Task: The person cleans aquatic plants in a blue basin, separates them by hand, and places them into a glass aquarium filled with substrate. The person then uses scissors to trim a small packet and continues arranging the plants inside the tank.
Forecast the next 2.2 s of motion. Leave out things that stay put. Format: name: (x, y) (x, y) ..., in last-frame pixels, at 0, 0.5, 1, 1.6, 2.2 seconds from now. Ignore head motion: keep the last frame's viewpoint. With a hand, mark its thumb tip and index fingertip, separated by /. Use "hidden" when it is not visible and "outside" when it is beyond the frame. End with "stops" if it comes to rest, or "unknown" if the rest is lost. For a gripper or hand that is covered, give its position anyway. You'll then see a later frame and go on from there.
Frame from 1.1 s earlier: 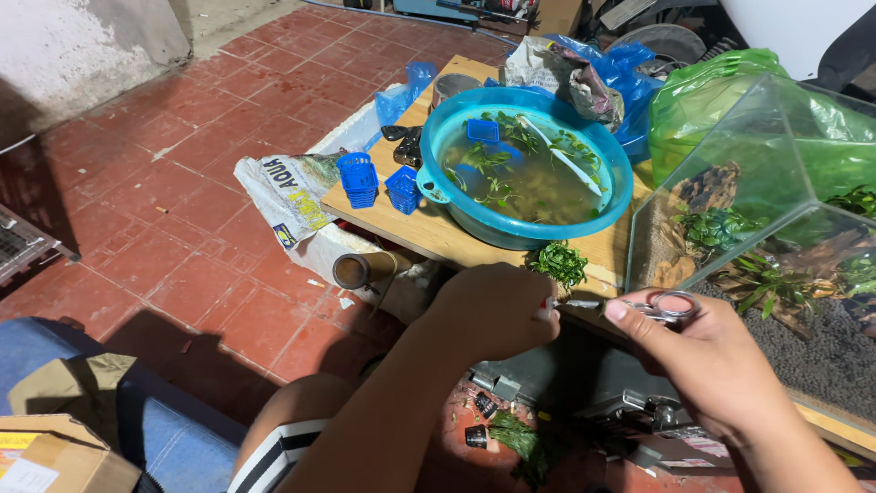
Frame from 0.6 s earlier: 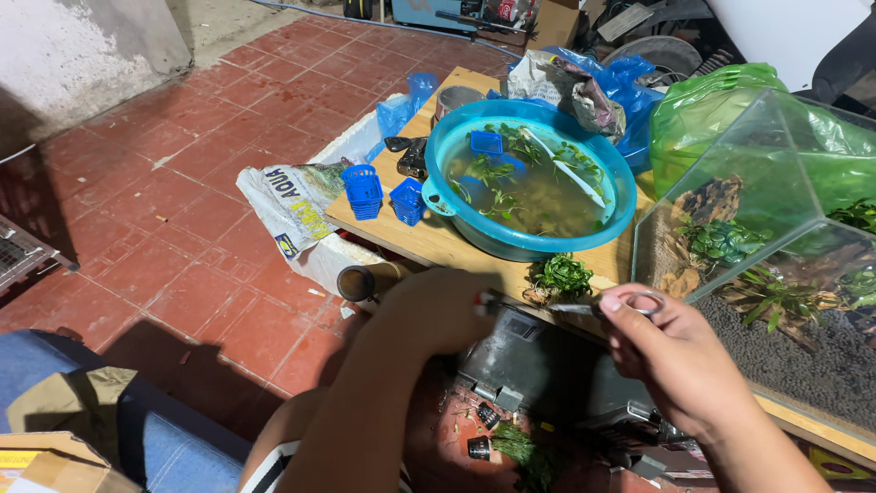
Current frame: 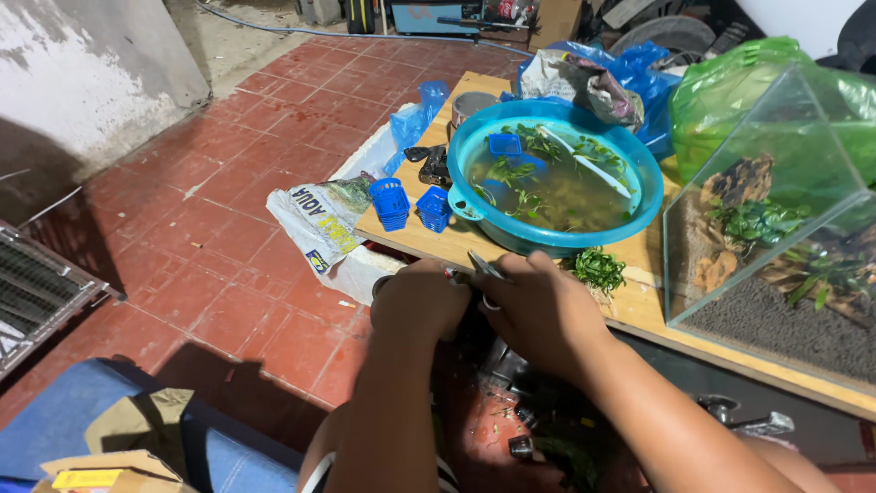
small metal scissors: (485, 275) (489, 252) (505, 257) (513, 266) (513, 266)
small red and white tube: (454, 277) (469, 273) (484, 270) (573, 281) (622, 292)
left hand: (461, 279)/(449, 271) (482, 277)/(468, 286) (501, 284)/(485, 275) (604, 303)/(575, 287) (618, 315)/(625, 258)
right hand: (485, 309)/(487, 292) (502, 290)/(489, 268) (530, 292)/(510, 286) (585, 296)/(588, 300) (622, 311)/(623, 307)

